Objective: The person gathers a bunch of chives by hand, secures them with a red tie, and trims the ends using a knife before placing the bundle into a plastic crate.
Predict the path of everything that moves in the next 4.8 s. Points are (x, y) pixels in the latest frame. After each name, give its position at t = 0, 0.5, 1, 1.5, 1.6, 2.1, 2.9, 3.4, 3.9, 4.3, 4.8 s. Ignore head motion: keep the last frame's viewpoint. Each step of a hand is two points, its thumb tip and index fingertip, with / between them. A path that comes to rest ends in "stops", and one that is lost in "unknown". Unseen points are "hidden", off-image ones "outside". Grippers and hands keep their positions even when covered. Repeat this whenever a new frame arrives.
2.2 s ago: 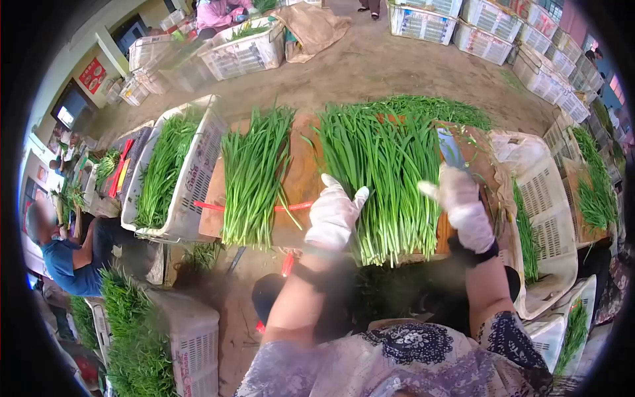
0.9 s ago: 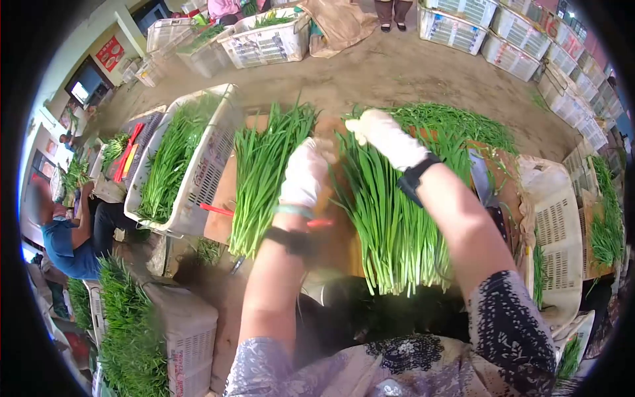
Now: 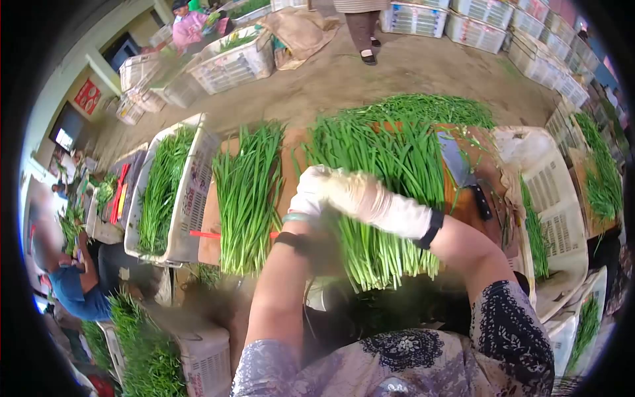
bunch of green chives: (379, 194) (379, 194) (383, 208) (387, 209) (386, 209) (385, 209) (383, 198) (406, 164) (424, 153) (431, 155) (214, 178)
left hand: (335, 174)/(335, 170) (315, 183)/(296, 170) (376, 215)/(337, 182) (384, 228)/(358, 182) (385, 227)/(358, 182) (360, 202)/(331, 169) (380, 190)/(363, 192) (419, 229)/(400, 161) (421, 223)/(405, 156) (436, 211)/(424, 150) (216, 136)/(224, 138)
right hand: (324, 193)/(311, 184) (454, 145)/(465, 138) (409, 213)/(427, 184) (380, 285)/(377, 281) (380, 286)/(378, 283) (369, 312)/(372, 303) (390, 201)/(414, 207) (412, 229)/(414, 191) (416, 220)/(415, 194) (416, 215)/(414, 190) (215, 168)/(216, 158)

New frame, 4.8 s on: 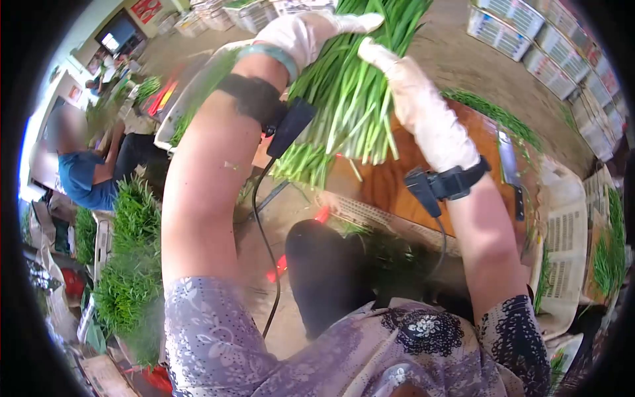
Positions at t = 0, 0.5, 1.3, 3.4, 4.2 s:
bunch of green chives: (357, 60) (310, 115) (309, 122) stops
left hand: (375, 30)/(361, 41) (317, 99)/(299, 90) (259, 79)/(257, 75) (294, 133)/(282, 116) (268, 130)/(274, 131)
right hand: (365, 52)/(356, 49) (306, 116)/(334, 104) (362, 122)/(361, 128) (295, 51)/(287, 54) (363, 165)/(370, 164)

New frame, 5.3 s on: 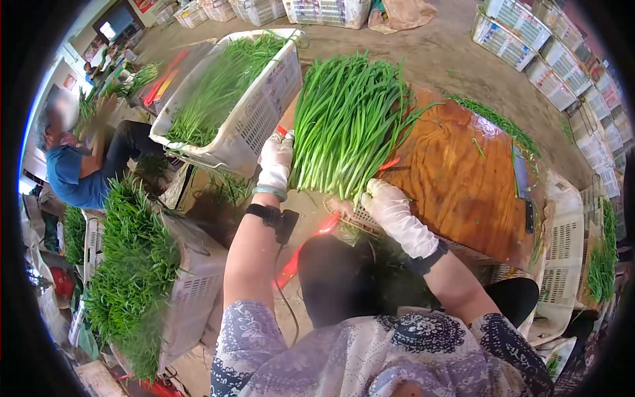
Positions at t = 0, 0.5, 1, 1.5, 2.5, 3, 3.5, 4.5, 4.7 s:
bunch of green chives: (347, 127) (347, 127) (347, 127) (347, 127) (329, 112) (335, 121) (352, 113) (369, 107) (359, 107)
red tie: (337, 159) (337, 159) (336, 158) (339, 158) (312, 137) (316, 144) (323, 132) (291, 128) (298, 131)
left hand: (291, 131)/(293, 132) (290, 133)/(290, 135) (291, 131)/(293, 135) (293, 130)/(295, 129) (300, 125)/(305, 127) (299, 132)/(294, 136) (309, 133)/(307, 136) (313, 118)/(323, 116) (306, 123)/(315, 119)
right hand: (362, 194)/(371, 194) (347, 213)/(363, 189) (356, 209)/(362, 198) (405, 172)/(405, 166) (330, 138)/(326, 133) (334, 161)/(330, 152) (333, 137)/(334, 136) (304, 123)/(307, 123) (308, 128)/(312, 128)

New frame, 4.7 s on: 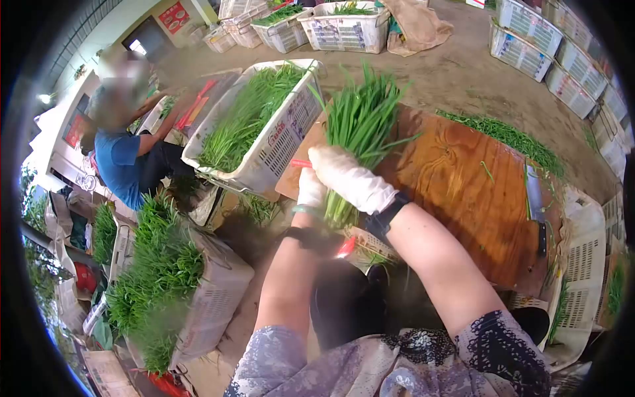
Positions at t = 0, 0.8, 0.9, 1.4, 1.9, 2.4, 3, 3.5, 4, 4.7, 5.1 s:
bunch of green chives: (355, 141) (359, 157) (359, 155) (360, 156) (361, 154) (378, 157) (350, 126) (469, 173) (472, 256) (465, 184) (438, 194)
red tie: (306, 164) (332, 178) (331, 178) (329, 178) (339, 162) (359, 149) (389, 128) (438, 109) (476, 227) (500, 218) (479, 240)
left hand: (313, 156)/(323, 152) (328, 183)/(331, 179) (328, 179)/(333, 177) (326, 176)/(333, 174) (348, 165)/(348, 165) (354, 167)/(358, 157) (408, 169)/(398, 149) (431, 245)/(436, 195) (427, 218)/(466, 203) (501, 226)/(508, 190) (482, 238)/(480, 205)
right hand: (312, 162)/(316, 161) (332, 172)/(332, 168) (332, 174)/(333, 168) (330, 177)/(330, 175) (347, 184)/(344, 182) (342, 181)/(341, 181) (368, 143)/(372, 143) (437, 130)/(431, 128) (523, 241)/(526, 218) (531, 219)/(543, 189) (501, 244)/(517, 182)

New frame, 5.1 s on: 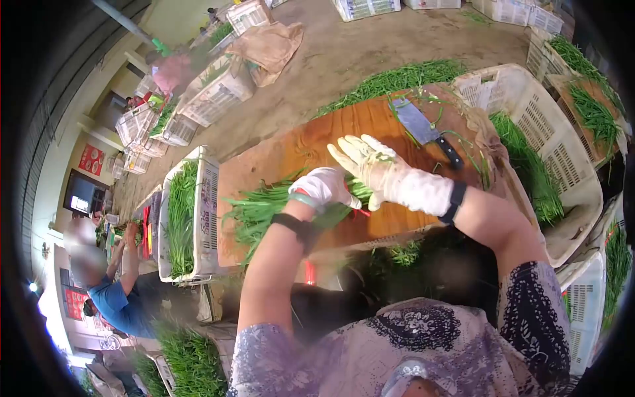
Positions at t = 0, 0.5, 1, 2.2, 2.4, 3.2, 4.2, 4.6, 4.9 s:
bunch of green chives: (303, 200) (302, 214) (309, 217) (315, 220) (315, 221) (314, 226) (310, 226) (314, 224) (314, 221)
left hand: (357, 208)/(345, 181) (362, 214)/(340, 175) (363, 216)/(343, 183) (362, 219)/(336, 182) stops
right hand: (378, 200)/(340, 145) (379, 200)/(347, 154) (382, 182)/(380, 178) (419, 147)/(394, 124) (396, 146)/(384, 139) (372, 190)/(373, 188) (383, 183)/(380, 178) (387, 184)/(386, 181) (392, 178)/(390, 175)

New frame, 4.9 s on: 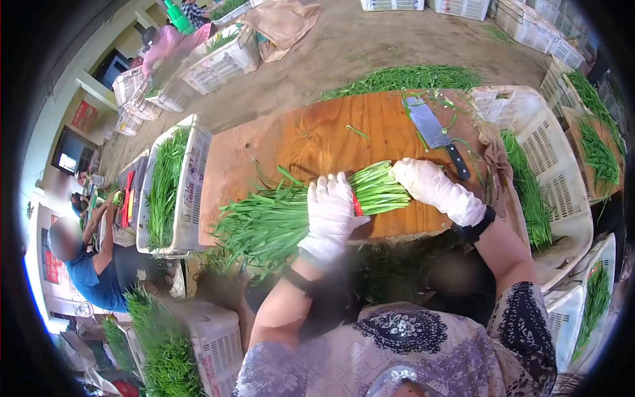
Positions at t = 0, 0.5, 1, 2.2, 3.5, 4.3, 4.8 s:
bunch of green chives: (310, 210) (325, 200) (334, 222) (336, 181) (323, 163) (339, 158) (339, 166)
red tie: (356, 204) (353, 202) (367, 219) (354, 179) (336, 160) (345, 160) (352, 172)
cleaver with black handle: (434, 131) (434, 131) (434, 131) (425, 164) (435, 148) (429, 144) (432, 158)
left hand: (362, 218)/(339, 173) (379, 209)/(357, 149) (390, 214)/(366, 165) (362, 175)/(370, 126) (362, 156)/(345, 110) (375, 156)/(379, 141) (387, 169)/(390, 149)
right hand: (398, 178)/(396, 174) (399, 229)/(409, 237) (410, 209)/(411, 205) (442, 181)/(439, 164) (433, 172)/(442, 145) (428, 185)/(436, 158) (426, 193)/(433, 162)

